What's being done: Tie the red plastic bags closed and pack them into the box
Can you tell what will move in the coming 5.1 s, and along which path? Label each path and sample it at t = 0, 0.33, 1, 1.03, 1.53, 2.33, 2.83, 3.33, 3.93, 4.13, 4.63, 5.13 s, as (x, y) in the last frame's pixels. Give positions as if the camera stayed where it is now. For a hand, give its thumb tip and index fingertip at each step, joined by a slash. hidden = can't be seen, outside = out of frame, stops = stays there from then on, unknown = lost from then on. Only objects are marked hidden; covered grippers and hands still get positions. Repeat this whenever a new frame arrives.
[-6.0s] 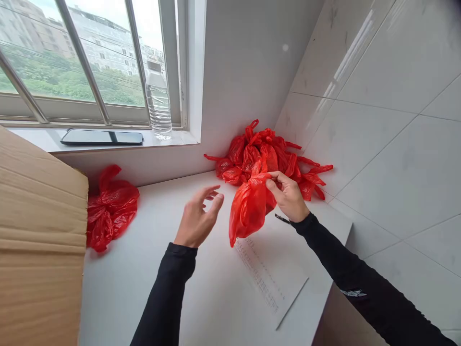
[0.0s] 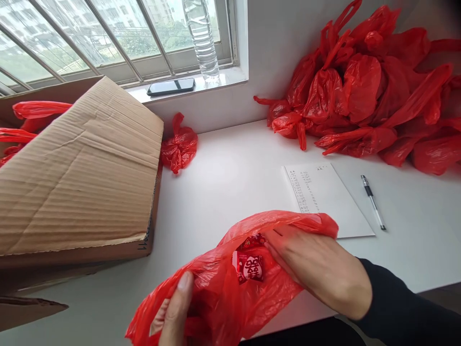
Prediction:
red plastic bag of candy: (234, 284) (231, 281) (245, 268) (246, 265) (240, 224) (277, 200) (252, 202) (239, 197) (246, 195) (251, 191) (252, 192) (225, 189)
right hand: (278, 247)/(272, 258) (305, 245)/(276, 227) (271, 236)/(270, 190) (266, 238)/(263, 197) (265, 236)/(247, 184) (259, 135)/(255, 129) (256, 132)/(258, 140) (239, 123)/(221, 138) (246, 127)/(257, 145) (261, 115)/(277, 135) (256, 136)/(281, 146) (254, 210)/(271, 209)

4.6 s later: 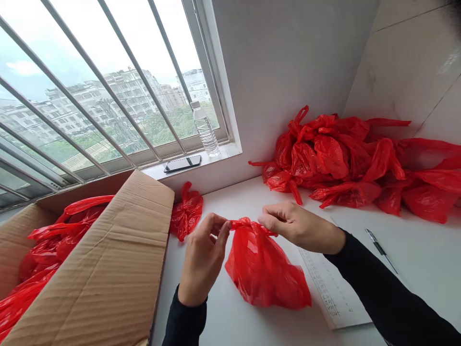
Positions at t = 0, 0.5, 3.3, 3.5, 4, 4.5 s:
red plastic bag of candy: (265, 269) (238, 262) (214, 201) stops
red plastic bag of candy: (331, 157) (331, 157) (331, 157) (329, 148) (314, 193) (287, 205)
left hand: (231, 222)/(230, 230) (203, 219)/(200, 217) (315, 170)/(313, 153) (340, 167)/(334, 153) (307, 181)/(295, 181) (270, 196)/(266, 203)
right hand: (260, 222)/(282, 230) (270, 298)/(286, 296) unknown

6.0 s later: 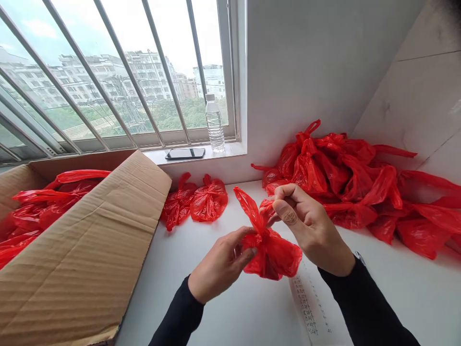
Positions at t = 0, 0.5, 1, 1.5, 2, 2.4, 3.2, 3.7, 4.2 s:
red plastic bag of candy: (271, 252) (251, 241) (255, 244) (243, 226) (230, 231) (241, 235) (252, 250) (233, 260) (239, 260)
left hand: (255, 246)/(260, 236) (236, 223)/(240, 221) (234, 230)/(234, 221) (210, 209)/(210, 216) (202, 205)/(206, 207) (210, 217)/(210, 218) (238, 281)/(242, 275) (250, 302)/(262, 303) (230, 284)/(229, 263)
right hand: (276, 202)/(275, 208) (258, 220)/(258, 201) (256, 219)/(257, 192) (271, 208)/(266, 206) (261, 209)/(262, 216) (256, 213)/(254, 214) (258, 219)/(259, 214) (248, 270)/(251, 281) (249, 233)/(255, 217)

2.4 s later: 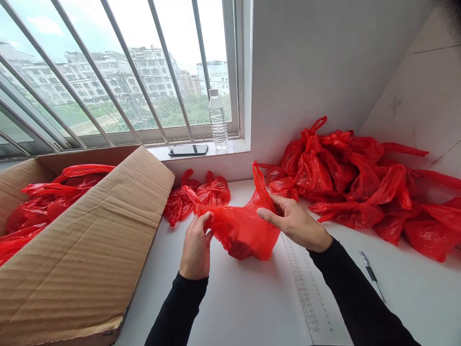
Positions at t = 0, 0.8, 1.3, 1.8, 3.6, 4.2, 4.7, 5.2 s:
red plastic bag of candy: (243, 231) (254, 245) (234, 255) (241, 255) (235, 260) (230, 265) (238, 262) (249, 258)
left hand: (212, 212)/(212, 213) (239, 277)/(244, 271) (251, 297)/(263, 298) (231, 279)/(231, 258) unknown
right hand: (259, 209)/(257, 210) (261, 215)/(262, 210) (250, 266)/(252, 277) (251, 229)/(257, 213) (256, 242)/(245, 217) (251, 261)/(229, 248) (253, 259)/(232, 231) (254, 227)/(240, 220)

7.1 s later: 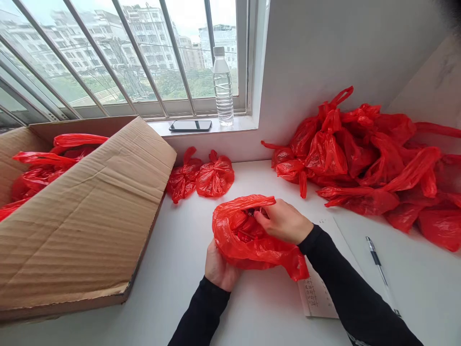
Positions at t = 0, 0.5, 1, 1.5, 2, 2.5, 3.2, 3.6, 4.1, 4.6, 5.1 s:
red plastic bag of candy: (249, 235) (244, 230) (246, 227) (245, 226) (253, 229) (252, 228) (252, 229) (253, 228) (246, 224) (250, 227) (253, 230)
small red and yellow candy packet: hidden hidden hidden hidden (256, 209) (258, 208) (263, 209) (263, 207) (256, 213) (250, 218) (243, 223)
left hand: (231, 229)/(238, 213) (229, 227)/(238, 214) (228, 227)/(238, 213) (223, 225)/(240, 218) (224, 224)/(237, 216) (223, 225)/(235, 214) (224, 226)/(233, 212) (224, 226)/(235, 214) (224, 225)/(237, 217) (223, 225)/(238, 217) (213, 226)/(217, 228)
right hand: (259, 213)/(261, 220) (247, 237)/(251, 237) (255, 244)/(255, 235) (255, 242)/(256, 243) (256, 201)/(257, 208) (254, 198)/(257, 206) (258, 195)/(263, 211) (257, 195)/(266, 212) (244, 245)/(240, 241) (248, 220)/(256, 221) (258, 210)/(260, 219)

